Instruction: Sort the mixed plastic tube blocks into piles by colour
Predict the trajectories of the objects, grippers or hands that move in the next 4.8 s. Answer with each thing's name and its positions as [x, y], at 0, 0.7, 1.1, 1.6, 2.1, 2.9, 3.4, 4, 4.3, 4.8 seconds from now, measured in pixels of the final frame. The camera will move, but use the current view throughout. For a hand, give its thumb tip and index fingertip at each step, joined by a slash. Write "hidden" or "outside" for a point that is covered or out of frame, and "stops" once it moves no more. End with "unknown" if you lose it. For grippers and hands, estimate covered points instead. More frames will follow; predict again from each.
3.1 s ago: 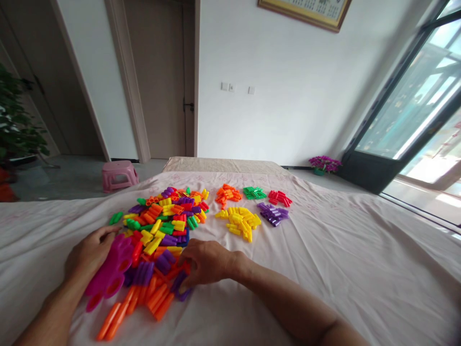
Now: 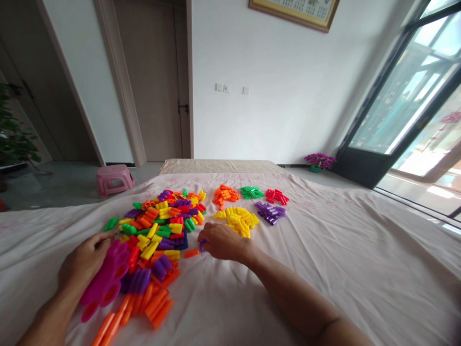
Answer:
purple triple tube block: [204, 246] [203, 247] [202, 247] [206, 237] [232, 205] hidden hidden hidden hidden hidden
orange single tube block: [191, 253] [191, 253] [191, 253] [191, 253] [191, 253] [190, 254] [221, 204] hidden hidden hidden
right hand: [206, 245]/[201, 244] [205, 246]/[201, 246] [205, 244]/[201, 245] [208, 235]/[202, 226] [233, 209]/[230, 204] [191, 258]/[189, 248] [222, 207]/[219, 205] [187, 251]/[180, 240] [190, 252]/[185, 246] [182, 259]/[180, 242]

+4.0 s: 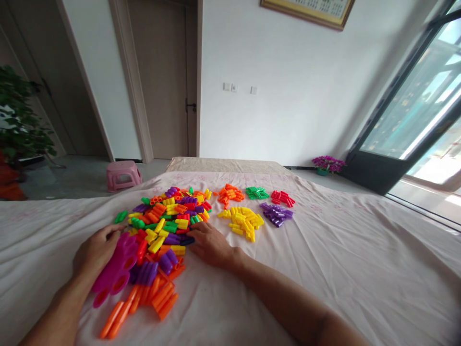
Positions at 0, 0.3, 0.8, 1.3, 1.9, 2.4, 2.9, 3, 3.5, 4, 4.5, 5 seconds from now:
blue square frame piece: [186, 239] [185, 241] [187, 244] [191, 242] [198, 227] [187, 233] [126, 212] [123, 216] [109, 235] [111, 233] stops
purple double tube block: [172, 240] [172, 240] [172, 240] [190, 245] [193, 246] [193, 246] [194, 247] [194, 248] [233, 196] [235, 203] stops
left hand: [121, 228]/[121, 230] [120, 229]/[121, 230] [120, 229]/[122, 230] [121, 230]/[121, 230] [120, 229]/[120, 228] [181, 235]/[182, 229] [116, 214]/[114, 208] unknown
right hand: [193, 248]/[186, 236] [195, 249]/[190, 243] [188, 255]/[186, 239] [190, 258]/[194, 239] [202, 228]/[201, 232] [194, 236]/[194, 243] [194, 259]/[190, 242] [195, 257]/[191, 244] [234, 204]/[232, 191] [215, 223]/[207, 212] [203, 234]/[200, 230] [201, 237]/[199, 221]

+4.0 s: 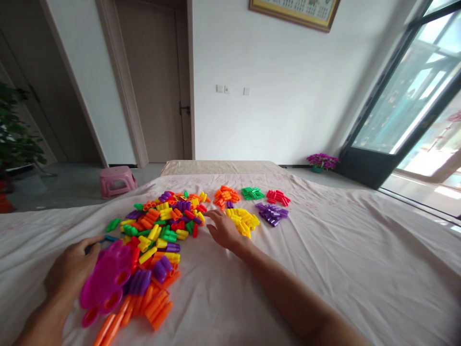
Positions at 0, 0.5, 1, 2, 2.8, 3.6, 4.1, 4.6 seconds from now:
small purple tube block: hidden hidden [197, 229] [200, 234] [200, 233] [202, 233] [204, 233] [207, 232]
red single tube block: [195, 231] [196, 234] [198, 236] [201, 240] [202, 238] hidden hidden hidden
right hand: [210, 226]/[202, 215] [198, 238]/[195, 234] [196, 241]/[193, 225] [199, 245]/[195, 231] [203, 242]/[196, 233] [199, 241]/[196, 229] [204, 237]/[199, 232] [206, 234]/[204, 231]

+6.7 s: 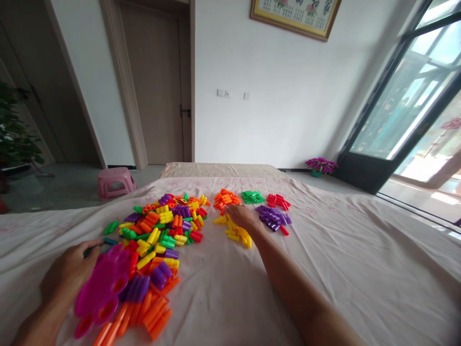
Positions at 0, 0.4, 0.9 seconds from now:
right hand: [228, 209]/[228, 215] [233, 209]/[233, 215] [256, 200]/[252, 201]

